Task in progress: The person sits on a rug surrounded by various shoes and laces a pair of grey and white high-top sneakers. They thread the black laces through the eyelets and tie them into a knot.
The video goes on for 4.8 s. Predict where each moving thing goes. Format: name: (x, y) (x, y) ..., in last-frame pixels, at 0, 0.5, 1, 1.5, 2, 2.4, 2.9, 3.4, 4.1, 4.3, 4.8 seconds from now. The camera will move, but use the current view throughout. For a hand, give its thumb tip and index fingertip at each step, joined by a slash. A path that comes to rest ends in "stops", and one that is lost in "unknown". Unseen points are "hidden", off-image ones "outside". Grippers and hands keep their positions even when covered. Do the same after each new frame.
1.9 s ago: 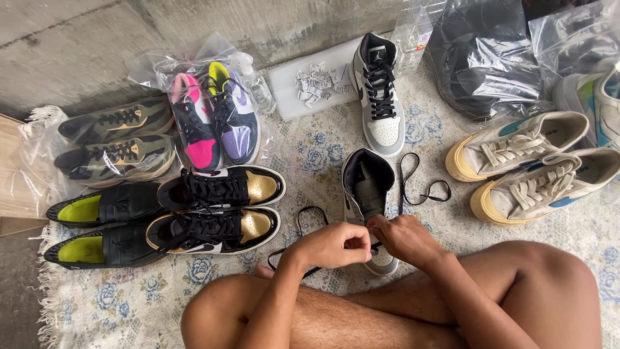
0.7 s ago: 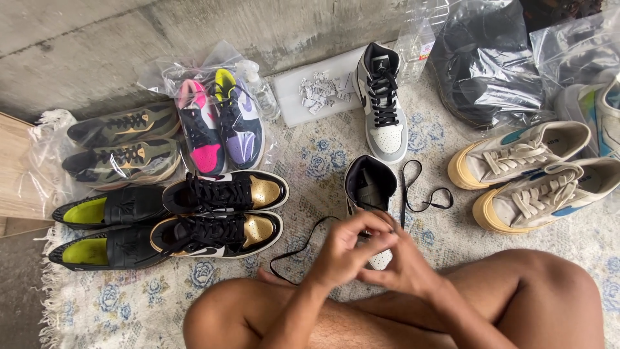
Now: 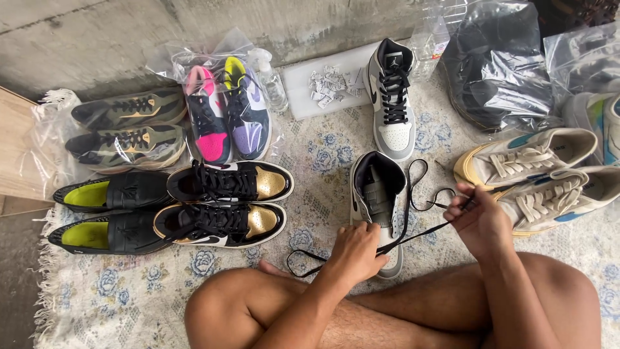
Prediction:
black shoelace: (418, 234) (412, 240) (378, 234) (366, 219) (393, 197) (360, 216) (359, 209) (359, 216) (356, 204) (357, 208) (347, 207)
left hand: (383, 258)/(374, 232) (368, 262)/(379, 245) (362, 228)/(371, 239) (311, 192)/(294, 217) (295, 170)/(283, 193) (376, 253)/(373, 247) (352, 198)/(364, 205) (351, 203)/(353, 200) (317, 182)/(308, 193) (368, 210)/(367, 243) (332, 183)/(345, 190)
right hand: (480, 185)/(463, 191) (426, 207)/(470, 189) (376, 241)/(362, 231) (426, 232)/(425, 246) (501, 205)/(489, 220) (387, 208)/(368, 212) (367, 216)/(355, 232) (363, 219)/(348, 229) (386, 216)/(369, 223) (380, 215)/(367, 230) (364, 225)/(350, 232)

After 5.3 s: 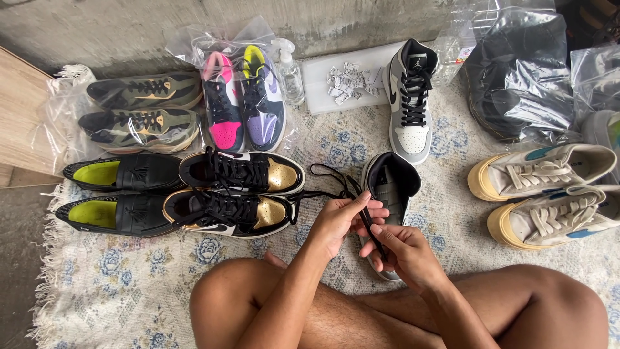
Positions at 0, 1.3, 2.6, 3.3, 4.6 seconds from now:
black shoelace: (365, 215) (364, 202) (358, 198) (395, 219) (374, 194)
left hand: (369, 192)/(382, 206) (386, 210)/(395, 227) (392, 229)/(393, 222) (373, 208)/(372, 203) (311, 166)/(329, 175)
right hand: (373, 227)/(358, 234) (373, 225)/(369, 239) (398, 242)/(398, 259) (470, 274)/(454, 295) (459, 230)/(453, 234)

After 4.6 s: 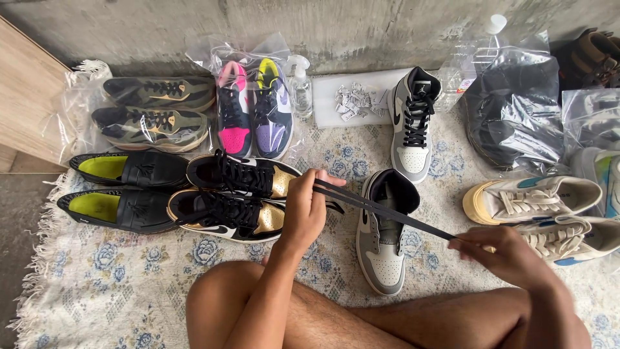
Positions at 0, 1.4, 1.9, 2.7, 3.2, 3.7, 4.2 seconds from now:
black shoelace: (378, 207) (375, 232) (376, 237) (396, 236) (388, 238) (397, 237) (398, 237)
left hand: (324, 175)/(339, 185) (372, 220)/(378, 190) (345, 197)/(353, 179) (350, 197)/(355, 180) (378, 231)/(387, 206) (394, 233)/(385, 205) (381, 228)/(387, 231)
right hand: (456, 249)/(450, 252) (369, 242)/(363, 237) (399, 251)/(421, 277) (434, 254)/(433, 247) (388, 228)/(379, 226) (400, 225)/(394, 227) (397, 233)/(390, 235)

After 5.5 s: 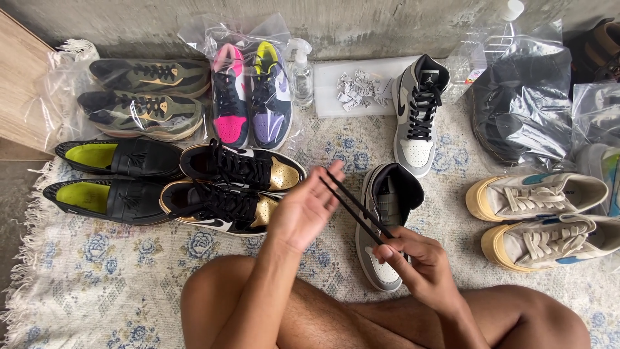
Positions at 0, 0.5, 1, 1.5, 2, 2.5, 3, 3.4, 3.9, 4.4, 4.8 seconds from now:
black shoelace: (362, 215) (339, 208) (375, 212) (376, 232) (386, 227) (378, 221) (363, 226) (364, 242) (336, 231) (334, 228) (358, 224)
left hand: (316, 174)/(320, 169) (195, 158)/(198, 148) (199, 159)/(204, 161) (400, 260)/(401, 224) (358, 219)/(360, 219) (347, 205)/(345, 212) (338, 217)/(331, 208) (377, 212)/(372, 202) (389, 220)/(378, 213) (400, 224)/(394, 225) (414, 230)/(412, 231)
right hand: (383, 251)/(374, 256) (474, 264)/(465, 281) (549, 256)/(536, 269) (394, 244)/(390, 262) (420, 243)/(413, 259) (441, 240)/(436, 261) (425, 248)/(422, 261) (404, 263)/(391, 255) (406, 274)/(394, 278) (402, 256)/(396, 251) (407, 250)/(416, 253)

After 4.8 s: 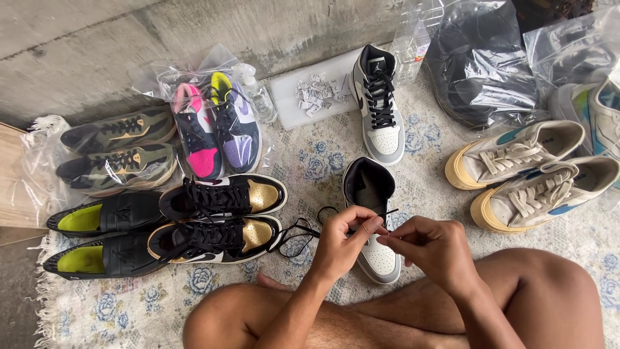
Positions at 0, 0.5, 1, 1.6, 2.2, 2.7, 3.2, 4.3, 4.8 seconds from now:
black shoelace: (329, 228) (327, 228) (326, 229) (322, 231) (323, 231) (319, 231) (399, 244) (423, 243) (439, 245)
left hand: (381, 222)/(382, 222) (374, 218)/(375, 216) (374, 222)/(375, 215) (375, 226)/(377, 215) (376, 236)/(380, 224) (395, 250)/(386, 226) (379, 263)/(361, 284) (451, 188)/(441, 243) (489, 287)/(504, 259)
right hand: (381, 242)/(391, 243) (384, 243)/(380, 212) (383, 228)/(382, 220) (379, 226)/(380, 218) (378, 228)/(377, 216) (384, 229)/(382, 223) (484, 189)/(482, 184) (452, 201)/(431, 223) (528, 184)/(431, 204)

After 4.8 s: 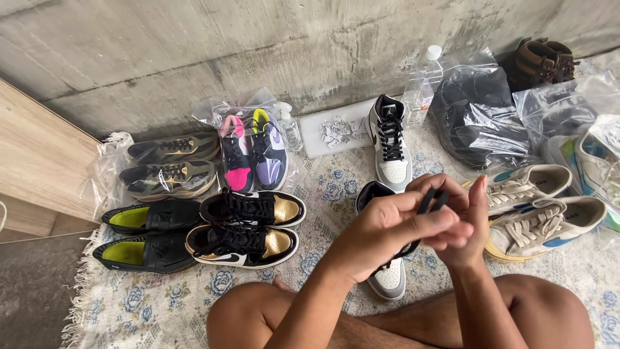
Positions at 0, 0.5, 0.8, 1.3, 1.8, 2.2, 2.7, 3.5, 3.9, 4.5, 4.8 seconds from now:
black shoelace: (422, 218) (403, 223) (383, 226) (382, 245) (403, 220) (388, 291) (360, 270) (406, 262) (416, 255) (408, 256) (433, 241)
left hand: (446, 227)/(462, 221) (416, 177)/(432, 191) (371, 170)/(380, 190) (313, 218)/(310, 232) (368, 228)/(384, 214) (361, 237)/(371, 241) (358, 232)/(361, 238) (416, 265)/(418, 246) (413, 246)/(416, 221) (374, 208)/(377, 205) (395, 239)/(394, 234)
right hand: (484, 181)/(421, 197) (383, 252)/(385, 249) (383, 255)/(394, 273) (442, 232)/(420, 238) (415, 198)/(407, 224) (360, 252)/(362, 257) (367, 288)/(368, 290) (404, 245)/(386, 249) (411, 244)/(405, 246) (403, 236)/(402, 249) (431, 223)/(426, 229)

